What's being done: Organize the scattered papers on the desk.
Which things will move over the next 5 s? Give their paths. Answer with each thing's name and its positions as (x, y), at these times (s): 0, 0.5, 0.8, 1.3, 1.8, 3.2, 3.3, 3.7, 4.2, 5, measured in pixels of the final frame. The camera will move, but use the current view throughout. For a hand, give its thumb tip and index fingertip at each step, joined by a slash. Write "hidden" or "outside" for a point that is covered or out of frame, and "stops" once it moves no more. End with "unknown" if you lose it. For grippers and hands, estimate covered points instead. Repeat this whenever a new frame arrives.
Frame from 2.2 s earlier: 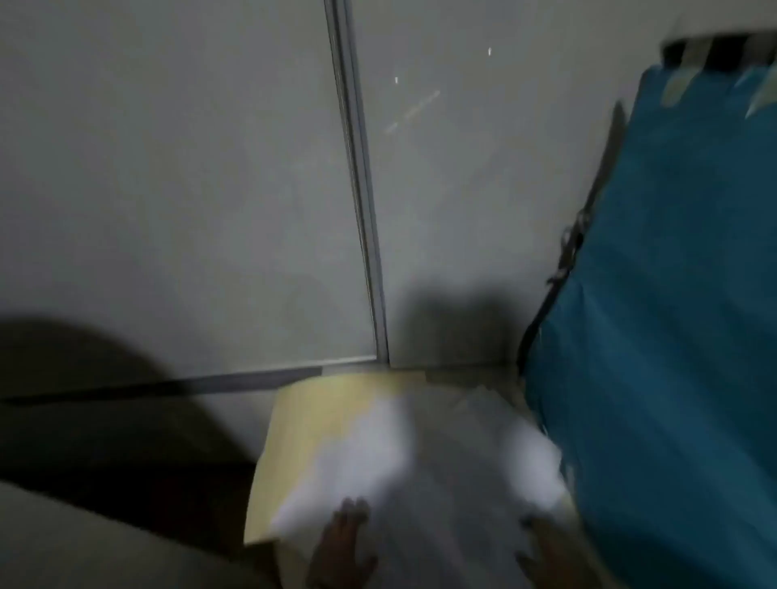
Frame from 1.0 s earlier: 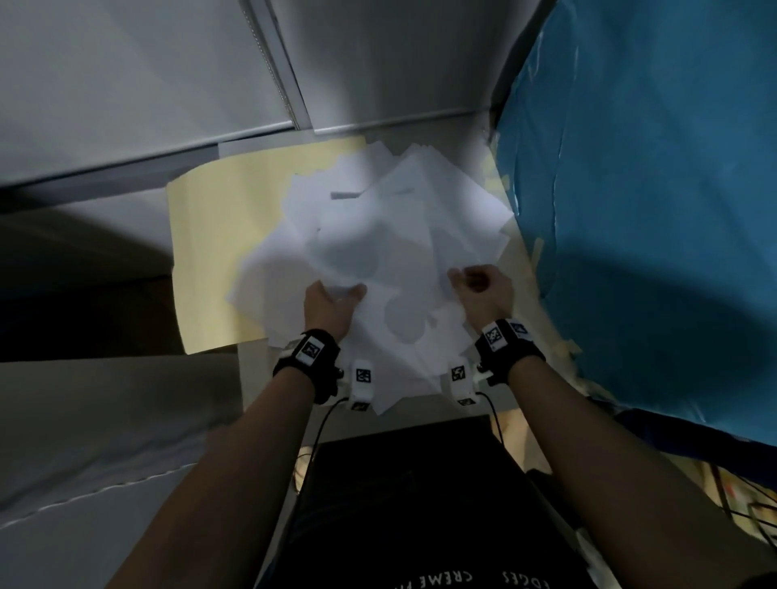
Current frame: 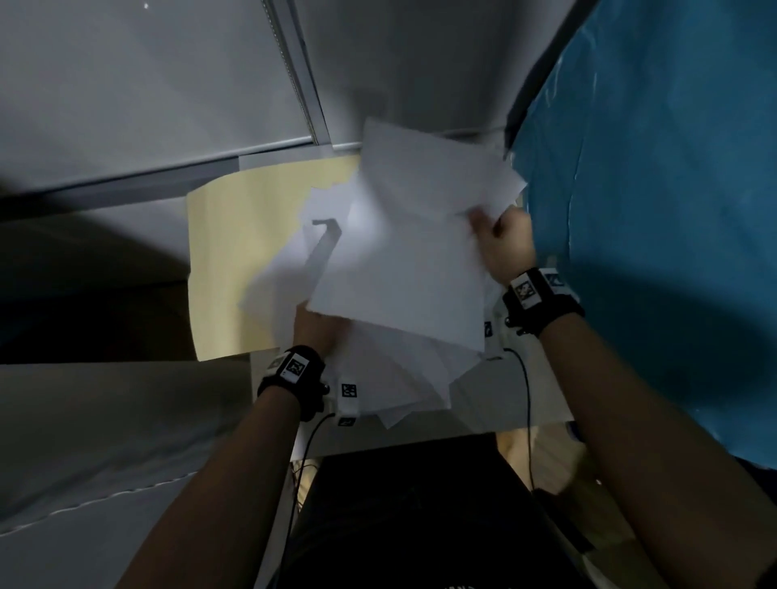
stack of white papers: (401, 261) (398, 273) (397, 289) (389, 286) (402, 272) (384, 268) (381, 272) (385, 211) (351, 211) (389, 293)
left hand: (346, 305)/(344, 312) (340, 290)/(285, 250) (337, 277)/(346, 289) (352, 316)/(307, 276) (351, 312)/(286, 263) (360, 308)/(346, 288) (374, 304)/(352, 282) (363, 252)/(321, 223) (349, 258)/(330, 245) (369, 318)/(350, 300)
right hand: (474, 209)/(481, 233) (447, 236)/(462, 264) (415, 281)/(433, 291) (443, 268)/(474, 256) (537, 239)/(543, 248) (415, 282)/(423, 259) (397, 289)/(411, 271) (411, 244)/(436, 201) (457, 226)/(473, 224) (501, 221)/(499, 222)

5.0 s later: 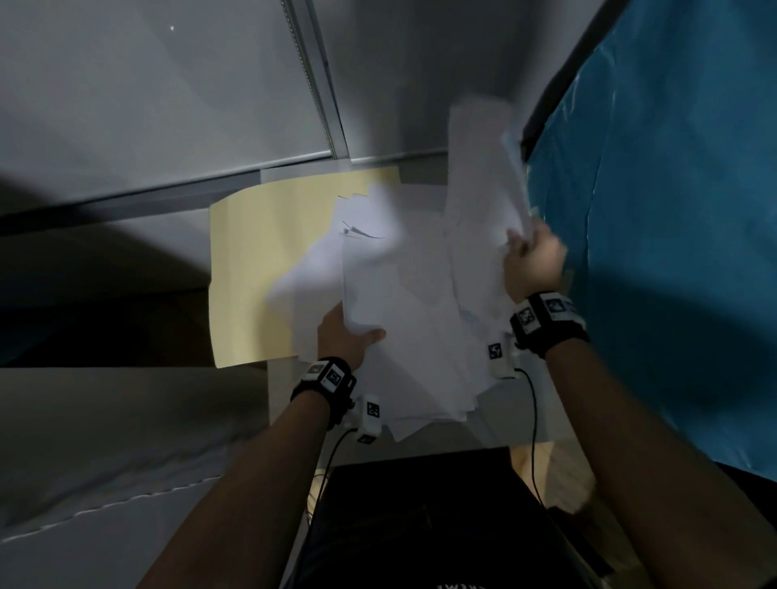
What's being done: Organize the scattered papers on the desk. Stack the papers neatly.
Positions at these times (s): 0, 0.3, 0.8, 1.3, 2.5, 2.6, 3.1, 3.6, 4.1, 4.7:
stack of white papers: (407, 304) (426, 276) (403, 306) (387, 317) (426, 226) (430, 257) (402, 300) (420, 211) (472, 186) (436, 294)
left hand: (384, 329)/(366, 310) (377, 321)/(364, 304) (378, 318)/(363, 293) (346, 335)/(332, 310) (351, 328)/(341, 321) (343, 298)/(352, 311) (374, 317)/(363, 303) (395, 271)/(370, 248) (376, 299)/(299, 284) (378, 299)/(362, 304)
right hand: (518, 233)/(516, 234) (551, 183)/(551, 195) (443, 294)/(464, 286) (421, 262)/(472, 251) (522, 152)/(515, 149) (493, 188)/(490, 184) (446, 270)/(475, 246) (433, 252)/(460, 217) (489, 223)/(498, 221) (493, 288)/(504, 275)

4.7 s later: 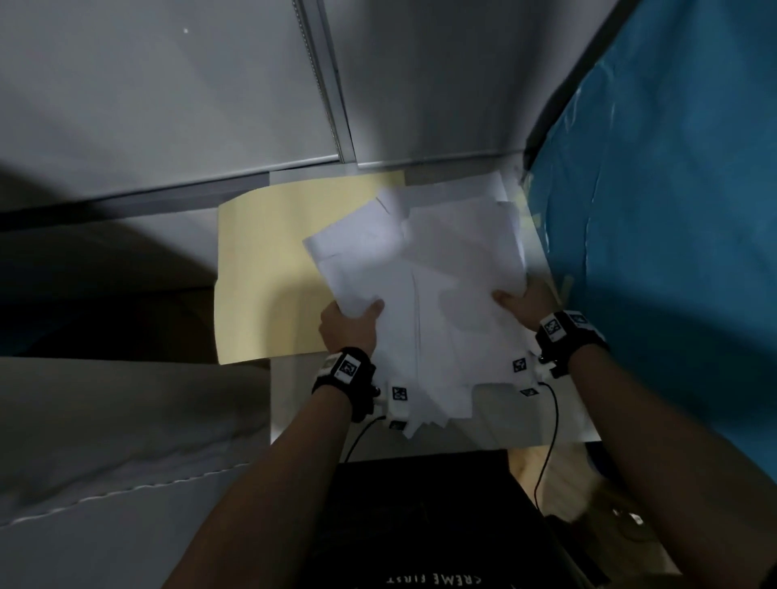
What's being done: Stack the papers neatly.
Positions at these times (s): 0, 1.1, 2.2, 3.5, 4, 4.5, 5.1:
stack of white papers: (437, 298) (376, 251) (413, 299) (413, 230) (422, 220) (420, 291) (414, 300)
left hand: (380, 301)/(364, 305) (309, 255)/(282, 253) (371, 307)/(359, 300) (393, 260)/(361, 234) (380, 255)/(377, 267) (381, 296)/(340, 305) (405, 319)/(386, 306)
right hand: (493, 292)/(505, 281) (491, 284)/(505, 275) (473, 258)/(483, 273) (433, 265)/(457, 227) (441, 256)/(460, 250) (463, 299)/(484, 273) (438, 301)/(460, 284)

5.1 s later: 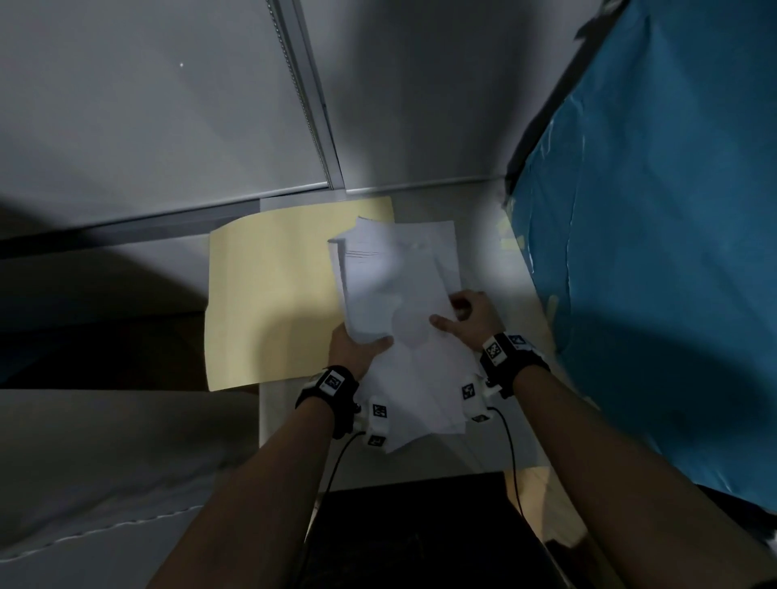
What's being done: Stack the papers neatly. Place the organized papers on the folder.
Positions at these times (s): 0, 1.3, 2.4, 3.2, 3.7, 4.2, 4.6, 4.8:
stack of white papers: (403, 322) (404, 247) (422, 290) (387, 265) (396, 288) (409, 312) (406, 269) (394, 253)
left hand: (395, 340)/(376, 328) (370, 263)/(329, 240) (359, 267)/(264, 193) (326, 289)/(296, 273) (344, 323)/(318, 315) (393, 298)/(373, 258) (378, 293)/(363, 287) (385, 290)/(356, 273)
right hand: (428, 322)/(449, 304) (423, 280)/(447, 236) (454, 284)/(462, 280) (453, 268)/(468, 251) (446, 301)/(467, 295) (447, 274)/(453, 262) (428, 293)/(436, 251) (415, 272)/(430, 247)

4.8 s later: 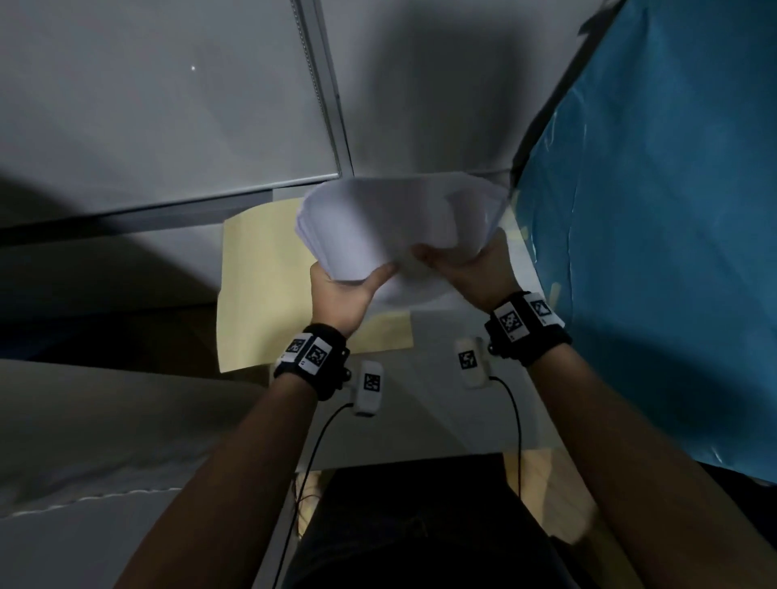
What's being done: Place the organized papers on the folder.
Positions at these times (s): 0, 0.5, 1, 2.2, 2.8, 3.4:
stack of white papers: (403, 233) (410, 234) (430, 234) (439, 307) (443, 304) (479, 286)
yellow folder: (279, 282) (279, 282) (329, 291) (368, 316) (382, 314) (430, 310)
left hand: (393, 269)/(366, 252) (394, 297)/(369, 285) (382, 343)/(366, 312) (353, 341)/(290, 321) (319, 264)/(344, 298) (400, 353)/(370, 318)
right hand: (423, 250)/(437, 227) (431, 270)/(443, 279) (455, 260)/(465, 250) (479, 296)/(507, 297) (480, 286)/(509, 284) (476, 331)/(483, 292)

